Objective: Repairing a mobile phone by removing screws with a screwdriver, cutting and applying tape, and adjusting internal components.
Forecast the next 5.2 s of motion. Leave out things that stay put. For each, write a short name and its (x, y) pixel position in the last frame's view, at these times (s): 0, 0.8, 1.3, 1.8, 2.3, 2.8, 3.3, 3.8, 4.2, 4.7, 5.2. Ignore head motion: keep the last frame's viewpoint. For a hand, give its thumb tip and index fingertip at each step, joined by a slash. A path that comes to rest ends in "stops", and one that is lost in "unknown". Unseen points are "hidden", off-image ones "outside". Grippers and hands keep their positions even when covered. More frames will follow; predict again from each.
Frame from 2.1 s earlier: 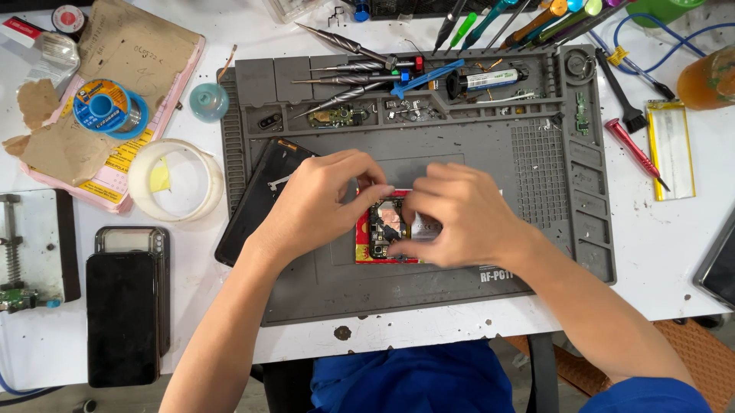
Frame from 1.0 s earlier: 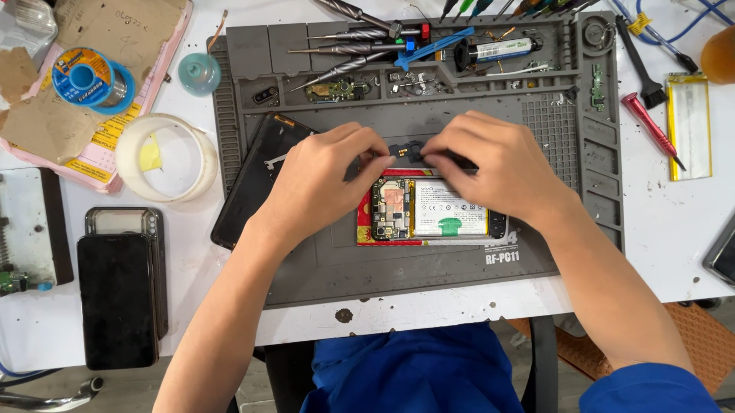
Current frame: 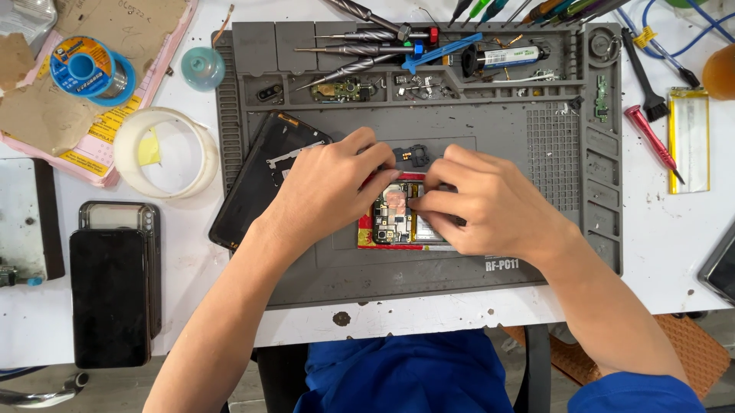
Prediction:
right hand: (416, 204)/(430, 213) (416, 194)/(411, 201) (410, 194)/(412, 201) (406, 196)/(414, 202) (406, 213)/(415, 202) (401, 196)/(407, 200) (386, 215)/(393, 207) (390, 216)/(395, 209) (387, 212)/(395, 207) (386, 214)/(392, 207) (387, 221)/(386, 215)

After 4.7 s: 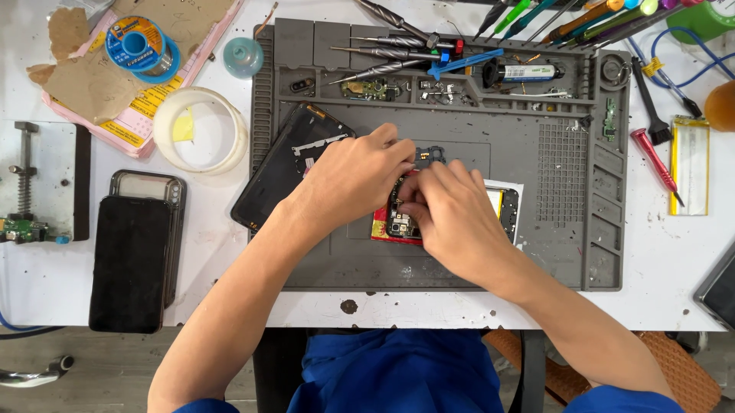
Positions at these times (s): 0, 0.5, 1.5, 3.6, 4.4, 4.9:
left hand: (402, 167)/(400, 164) (403, 166)/(402, 164) (401, 165)/(402, 162) outside/(317, 4) (332, 71)/(332, 77) (255, 177)/(207, 89)
right hand: (401, 208)/(407, 201) (403, 214)/(402, 207) (415, 215)/(410, 199) (359, 207)/(345, 71) unknown

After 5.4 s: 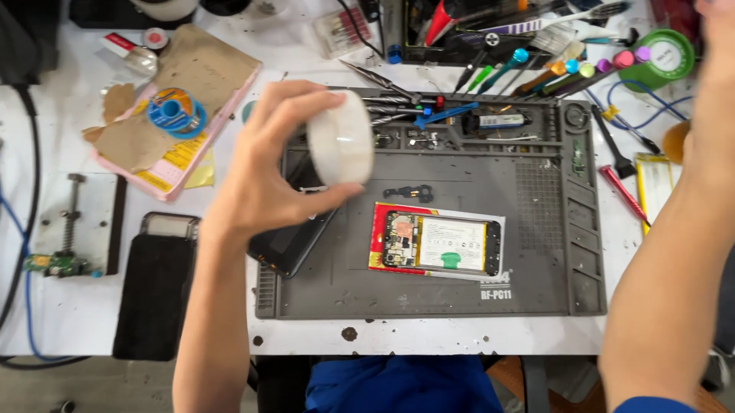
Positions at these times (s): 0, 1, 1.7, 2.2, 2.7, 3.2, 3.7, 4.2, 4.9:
roll of clear tape: (341, 140) (438, 165) (441, 170) (428, 159) (424, 154) (419, 156) (412, 154) stops
blue utility knife: hidden (515, 170) (506, 176) (496, 151) (492, 174) (478, 174) (460, 190) (459, 191) (453, 182)
left hand: (359, 184)/(338, 100) (403, 177)/(436, 159) (434, 197)/(433, 158) (424, 181)/(425, 144) (418, 172)/(425, 160) (414, 168)/(418, 170) (405, 159)/(408, 168) (386, 157)/(412, 164) (390, 151)/(413, 161)
right hand: outside (462, 200)/(497, 191) (469, 180)/(487, 190) (493, 186)/(507, 132) (496, 183)/(490, 168) (491, 198)/(477, 158) (471, 209)/(461, 181) (468, 214)/(465, 178) (470, 209)/(458, 174)

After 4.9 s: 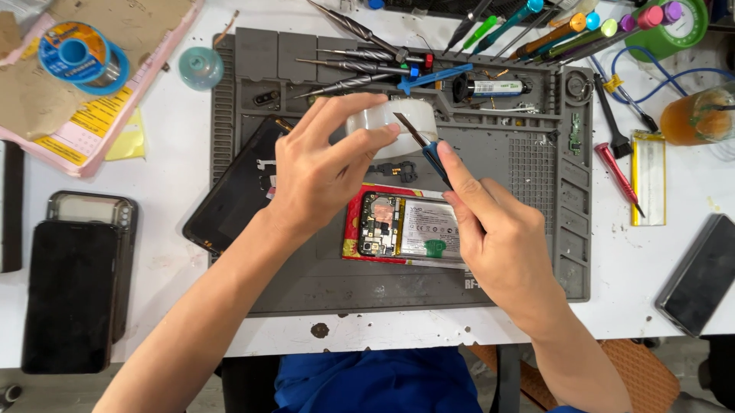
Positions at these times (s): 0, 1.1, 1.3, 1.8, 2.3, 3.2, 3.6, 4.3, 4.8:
roll of clear tape: (392, 127) (391, 117) (387, 118) (387, 150) (380, 153) (254, 101) (246, 133) stops
blue utility knife: (439, 163) (530, 163) (521, 155) (509, 154) stops
left hand: (365, 122)/(393, 135) (383, 126)/(384, 128) (388, 133)/(388, 132) (407, 154)/(389, 148) (406, 156)/(387, 150) (314, 128)/(273, 115) (398, 184)/(410, 179) (296, 124)/(343, 127) (333, 129)/(318, 124)
right hand: (456, 194)/(446, 153) (528, 178)/(535, 151) (517, 162)/(523, 141) (430, 162)/(431, 152) (425, 151)/(429, 151) (429, 175)/(427, 178) (420, 200)/(419, 202) (381, 207)/(387, 204) (389, 220)/(394, 215)

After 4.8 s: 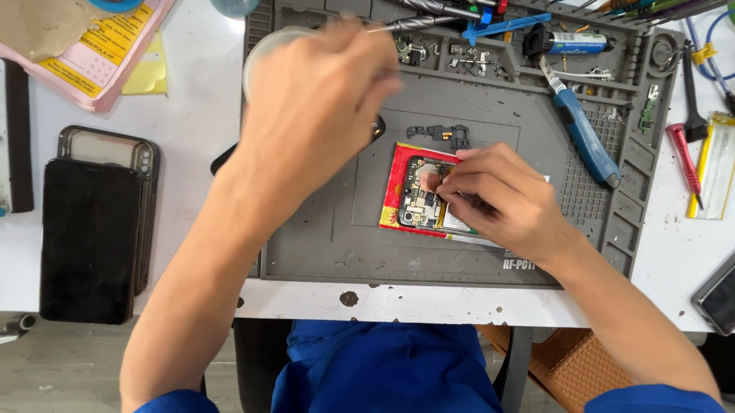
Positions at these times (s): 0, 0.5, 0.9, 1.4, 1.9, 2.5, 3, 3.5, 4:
left hand: (392, 81)/(378, 73) (387, 176)/(403, 187) (384, 193)/(384, 203) (394, 197)/(400, 202) (387, 198)/(401, 202) (379, 201)/(404, 199) (376, 200)/(416, 187) (389, 190)/(399, 198) (398, 209)/(380, 218)
right hand: (441, 191)/(447, 187) (450, 201)/(453, 195) (443, 198)/(444, 193) (444, 193)/(441, 197) (449, 190)/(443, 193) (453, 190)/(447, 194) (485, 197)/(485, 183) (440, 222)/(448, 221) (428, 212)/(428, 214)

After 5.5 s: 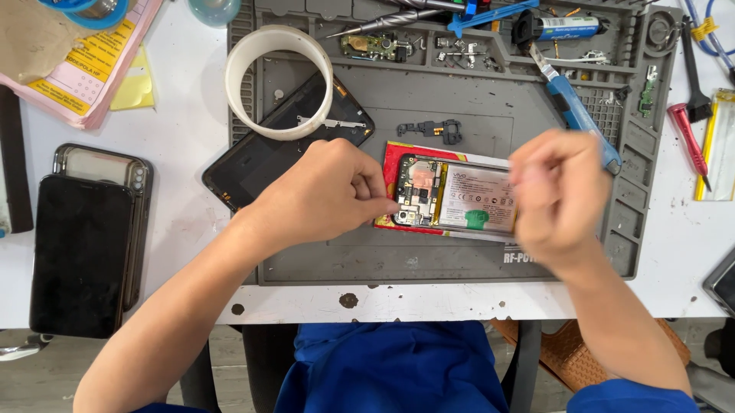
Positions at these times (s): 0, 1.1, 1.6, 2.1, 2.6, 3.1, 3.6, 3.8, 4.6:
opened phone with exposed battery: (464, 196) (482, 202) (477, 203) (473, 203) (474, 201) (473, 205) stops
left hand: (394, 211)/(373, 218) (417, 197)/(415, 191) (369, 198)/(379, 210) (360, 204)/(366, 213) (364, 181)/(383, 197) (368, 172)/(397, 180) (386, 171)/(416, 172) (391, 171)/(404, 176) (379, 233)/(362, 174)
right hand: (541, 163)/(532, 163) (589, 121)/(622, 118) (606, 119)/(610, 133) (596, 125)/(605, 136) (695, 100)/(710, 111) outside unknown

